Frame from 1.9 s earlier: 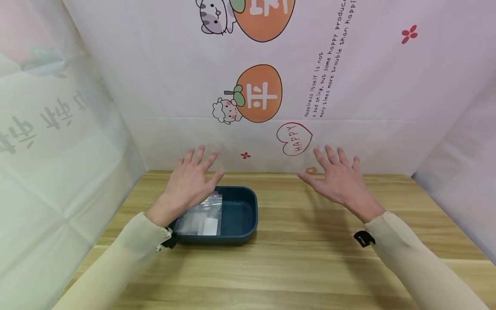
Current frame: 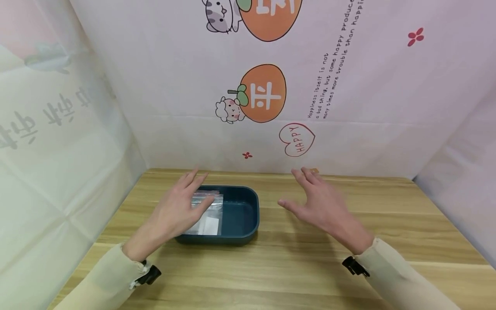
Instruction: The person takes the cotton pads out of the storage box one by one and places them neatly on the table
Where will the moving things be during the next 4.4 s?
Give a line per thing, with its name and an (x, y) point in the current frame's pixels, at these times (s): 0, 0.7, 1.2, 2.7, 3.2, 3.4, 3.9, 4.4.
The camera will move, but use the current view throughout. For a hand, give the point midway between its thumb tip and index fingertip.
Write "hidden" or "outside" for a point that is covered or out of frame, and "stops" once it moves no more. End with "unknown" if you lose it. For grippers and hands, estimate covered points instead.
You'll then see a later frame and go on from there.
dark teal storage box: (216, 214) (216, 214) (216, 214) (218, 214) (221, 214) (223, 214) (226, 215) (229, 215)
left hand: (215, 186) (192, 203) (183, 215) (185, 221) (190, 221) (191, 221) (195, 222) (197, 222)
right hand: (291, 185) (283, 204) (277, 210) (272, 219) (274, 218) (274, 215) (267, 204) (249, 206)

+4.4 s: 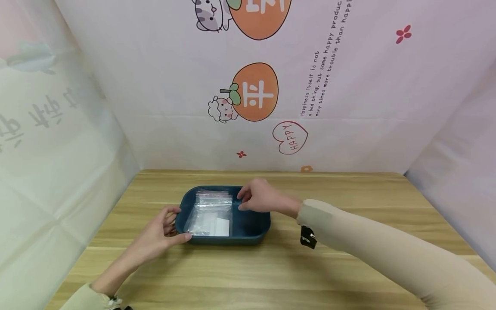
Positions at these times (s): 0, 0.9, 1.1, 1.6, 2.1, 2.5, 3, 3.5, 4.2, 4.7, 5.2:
clear zip bag with cotton pad: (211, 215) (210, 215) (210, 214) (205, 214) (204, 213) (205, 213) (215, 206) (242, 202) (291, 192) (305, 199) (309, 203)
right hand: (243, 205) (234, 212) (232, 211) (215, 207) (210, 210) (213, 207) (224, 200) (247, 185) (295, 177) (310, 188) (314, 193)

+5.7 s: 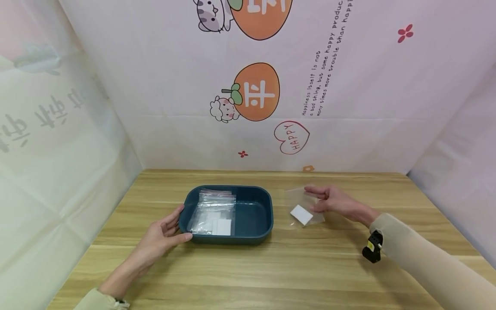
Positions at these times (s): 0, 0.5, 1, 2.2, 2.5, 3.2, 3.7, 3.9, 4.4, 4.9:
clear zip bag with cotton pad: (304, 206) (303, 208) (298, 207) (294, 199) stops
right hand: (313, 200) (310, 201) (308, 204) (309, 193) (291, 187) (244, 207) (235, 212) (236, 212) (235, 214) (230, 207)

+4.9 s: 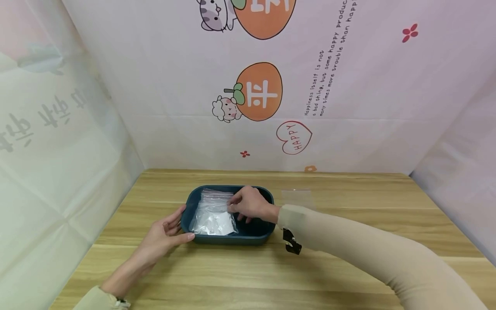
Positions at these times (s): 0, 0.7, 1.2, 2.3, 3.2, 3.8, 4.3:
clear zip bag with cotton pad: (215, 214) (213, 214) (219, 211) (280, 193) (324, 198) (332, 207) (334, 208)
right hand: (232, 208) (217, 209) (223, 203) (283, 183) (326, 189) (333, 197) (336, 200)

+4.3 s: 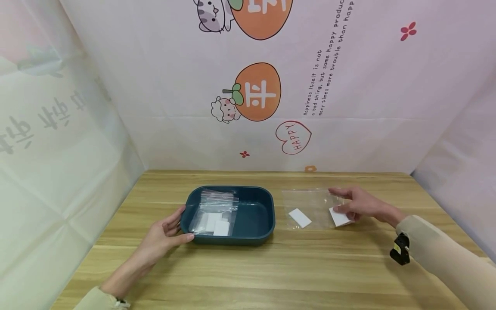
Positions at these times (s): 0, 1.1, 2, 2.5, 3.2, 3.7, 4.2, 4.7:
right hand: (336, 200) (337, 203) (339, 197) (312, 199) (262, 200) (241, 205) (235, 214) (235, 215)

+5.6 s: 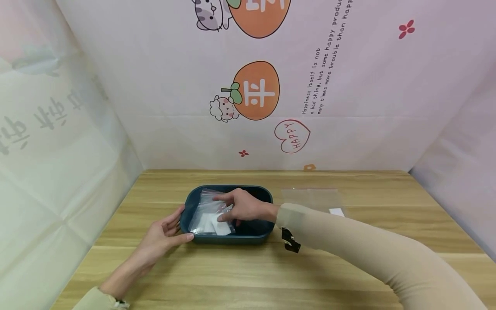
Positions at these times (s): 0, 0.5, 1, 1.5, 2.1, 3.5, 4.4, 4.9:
clear zip bag with cotton pad: (215, 213) (217, 212) (227, 205) (267, 203) (308, 235) (313, 258) stops
right hand: (220, 208) (221, 209) (235, 193) (276, 195) (318, 225) (326, 253) (322, 265) (319, 249)

